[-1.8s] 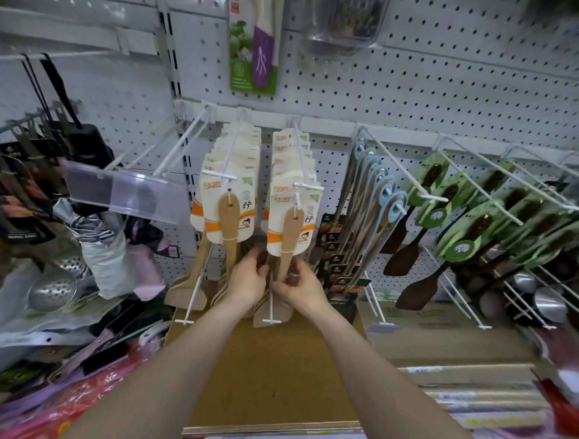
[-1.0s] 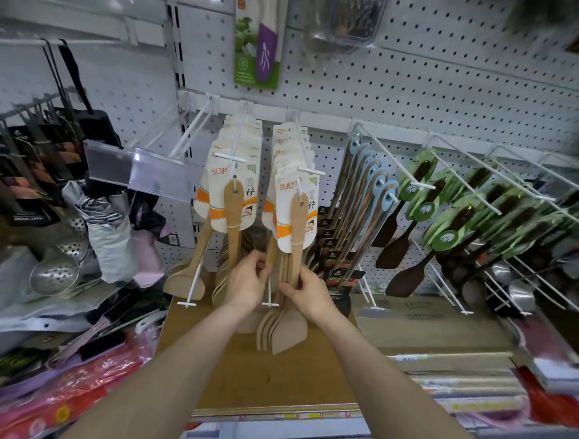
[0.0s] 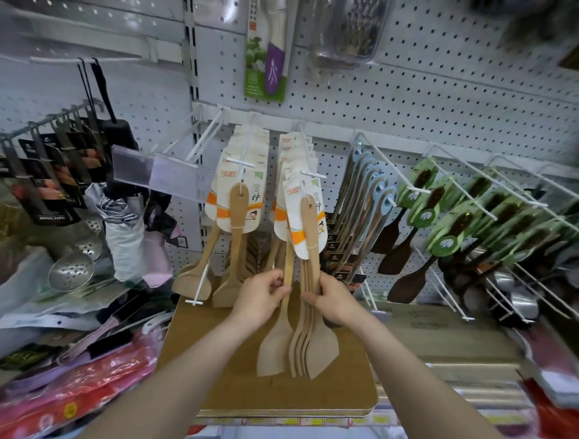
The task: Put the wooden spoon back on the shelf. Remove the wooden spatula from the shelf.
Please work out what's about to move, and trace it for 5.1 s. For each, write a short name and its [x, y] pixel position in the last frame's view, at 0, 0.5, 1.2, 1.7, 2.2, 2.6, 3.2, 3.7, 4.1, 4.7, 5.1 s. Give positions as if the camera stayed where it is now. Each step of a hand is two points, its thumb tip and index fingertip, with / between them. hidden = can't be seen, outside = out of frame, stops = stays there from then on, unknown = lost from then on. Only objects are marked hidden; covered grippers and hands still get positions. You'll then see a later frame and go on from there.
bunch of wooden spatulas: [312, 262] [300, 253] [298, 250] [305, 254] [310, 257] [315, 258] [315, 258] [292, 251] [285, 244] stops
wooden spatula: [289, 270] [282, 259] hidden hidden hidden hidden hidden hidden hidden hidden hidden
wooden spatula: [274, 249] [274, 249] [276, 250] [271, 256] [273, 269] [286, 269] [288, 259] [283, 254] hidden hidden hidden
left hand: [290, 287]/[293, 285] [273, 275]/[278, 257] [271, 259]/[273, 250] [264, 277]/[271, 273] [268, 289]/[274, 284] [287, 291]/[288, 289] [285, 277]/[286, 276] [272, 279]/[279, 266] [273, 263]/[280, 250] [294, 212]/[275, 202] [308, 127]/[305, 123]
right hand: [302, 292]/[301, 275] [287, 283]/[291, 276] [274, 270]/[282, 259] [281, 277]/[287, 275] [289, 284]/[295, 278] [302, 289]/[306, 282] [313, 284]/[315, 277] [280, 275]/[285, 276] [272, 266]/[288, 254] [320, 194]/[337, 154] [365, 136]/[350, 125]

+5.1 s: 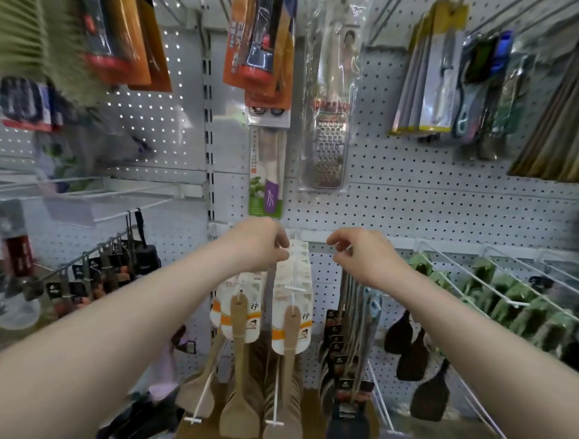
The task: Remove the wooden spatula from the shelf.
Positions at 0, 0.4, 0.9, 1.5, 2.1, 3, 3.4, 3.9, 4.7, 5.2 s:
bunch of wooden spatulas: [289, 348] [289, 348] [289, 348] [290, 351] [290, 351] [290, 344] [291, 342] [291, 338] [291, 333] [291, 330]
left hand: [288, 249]/[288, 243] [285, 235]/[288, 231] [289, 251]/[288, 247] [288, 249]/[293, 248] [290, 249]/[291, 249] [288, 255]/[290, 251] [287, 259]/[290, 255] [292, 254]/[291, 257] [288, 264]/[291, 255] [288, 260]/[290, 256]
right hand: [339, 250]/[327, 241] [324, 238]/[319, 237] [300, 251]/[304, 249] [298, 246]/[299, 252] [298, 245]/[301, 252] [304, 255]/[304, 256] [302, 259]/[300, 260] [304, 254]/[305, 260] [304, 261]/[302, 259] [303, 260]/[301, 259]

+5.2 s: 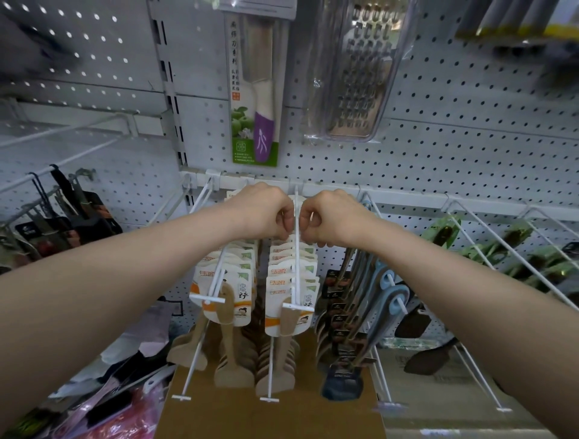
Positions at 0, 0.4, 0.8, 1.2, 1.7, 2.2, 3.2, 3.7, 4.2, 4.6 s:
bunch of wooden spatulas: [288, 300] [288, 301] [288, 305] [288, 311] [288, 314] [286, 319] [296, 319] stops
bunch of wooden spatulas: [227, 299] [227, 299] [227, 299] [227, 299] [227, 299] [227, 299] [227, 299] [227, 299] [237, 307] [239, 311]
wooden spatula: [202, 319] [202, 319] [202, 319] [202, 319] [202, 319] [202, 319] [202, 319] [202, 319] [208, 310] [211, 308]
left hand: [287, 235]/[289, 230] [287, 245]/[289, 239] [287, 267]/[289, 259] [285, 267]/[291, 258] [283, 278]/[288, 285] [287, 286]/[287, 283] [205, 391]/[226, 382] [174, 404]/[179, 389] [202, 343]/[199, 327] [205, 326]/[198, 317]
right hand: [306, 235]/[304, 233] [306, 244]/[307, 245] [304, 268]/[303, 261] [306, 266]/[301, 264] [308, 277]/[298, 275] [305, 288]/[301, 278] [243, 400]/[243, 389] [222, 401]/[233, 380] [215, 353]/[237, 325] [219, 349]/[223, 341]

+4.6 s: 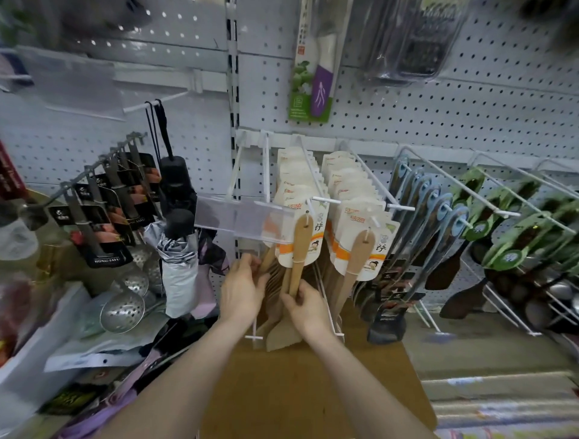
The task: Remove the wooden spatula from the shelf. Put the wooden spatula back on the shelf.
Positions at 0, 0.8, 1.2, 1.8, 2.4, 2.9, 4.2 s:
bunch of wooden spatulas: [298, 258] [307, 282] [307, 283] [303, 269] stops
wooden spatula: [269, 258] [274, 292] [286, 291] hidden hidden hidden hidden
wooden spatula: hidden [261, 269] [261, 269] [266, 261] [268, 263] [264, 270] [280, 272]
left hand: [266, 275]/[259, 267] [265, 322]/[269, 311] [283, 312]/[286, 306] [254, 286]/[254, 268] [263, 274]/[266, 271] [256, 289]/[261, 284] [278, 285]/[287, 269]
right hand: [282, 294]/[283, 288] [284, 322]/[290, 314] [289, 320]/[296, 311] [288, 304]/[298, 285] [287, 306]/[299, 280] [280, 296]/[287, 280] [285, 295]/[288, 280]

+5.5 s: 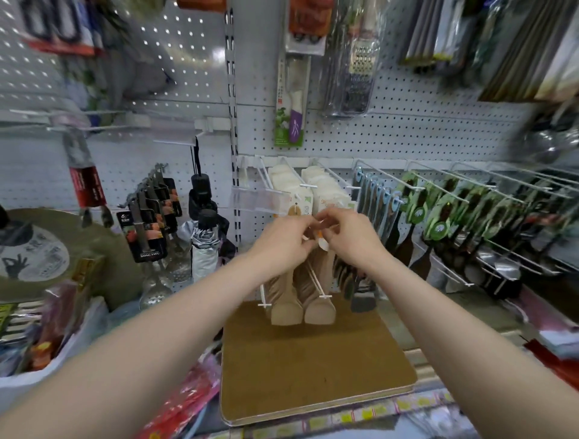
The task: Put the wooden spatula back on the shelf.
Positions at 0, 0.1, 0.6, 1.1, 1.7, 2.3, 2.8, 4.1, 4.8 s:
left hand: [315, 239]/[321, 224] [316, 221]/[323, 208] [292, 155]/[296, 149] [284, 144]/[282, 141] [280, 161]/[280, 161] [278, 163]/[279, 161] [279, 166]/[281, 165] [283, 171]/[283, 169] [285, 173]/[285, 170]
right hand: [326, 227]/[314, 218] [334, 213]/[319, 207] [336, 156]/[321, 153] [312, 147]/[302, 144] [295, 168]/[291, 166] [289, 168]/[289, 164] [290, 171]/[291, 168] [291, 172]/[290, 170] [291, 176]/[291, 173]

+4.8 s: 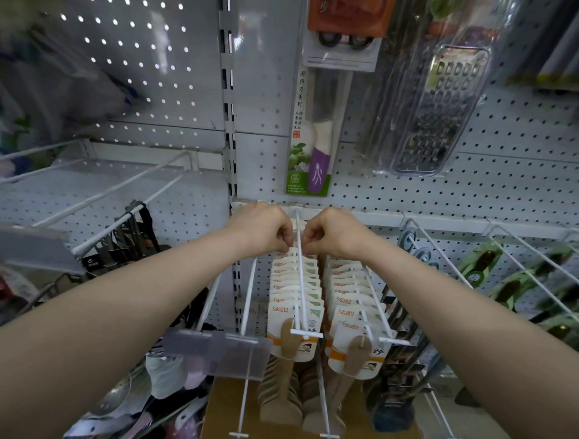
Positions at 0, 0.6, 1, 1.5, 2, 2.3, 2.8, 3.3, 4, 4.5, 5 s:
bunch of wooden spatulas: [290, 330] [290, 333] [291, 332] [291, 332] [290, 335] [290, 337] [290, 344] [288, 352] stops
left hand: [291, 248]/[291, 243] [291, 254]/[290, 249] [291, 261]/[290, 254] [291, 261]/[286, 258] [293, 265]/[292, 263] [293, 264]/[295, 260] [294, 276]/[293, 273] [290, 301]/[291, 301] [289, 300]/[291, 300] [288, 289]/[292, 287] [284, 295]/[293, 289]
right hand: [300, 252]/[301, 249] [302, 256]/[300, 256] [303, 263]/[301, 260] [305, 267]/[303, 262] [300, 261]/[304, 267] [307, 272]/[306, 274] [309, 278]/[310, 277] [311, 312]/[305, 307] [311, 297]/[306, 296] [312, 289]/[308, 287] [309, 292]/[308, 289]

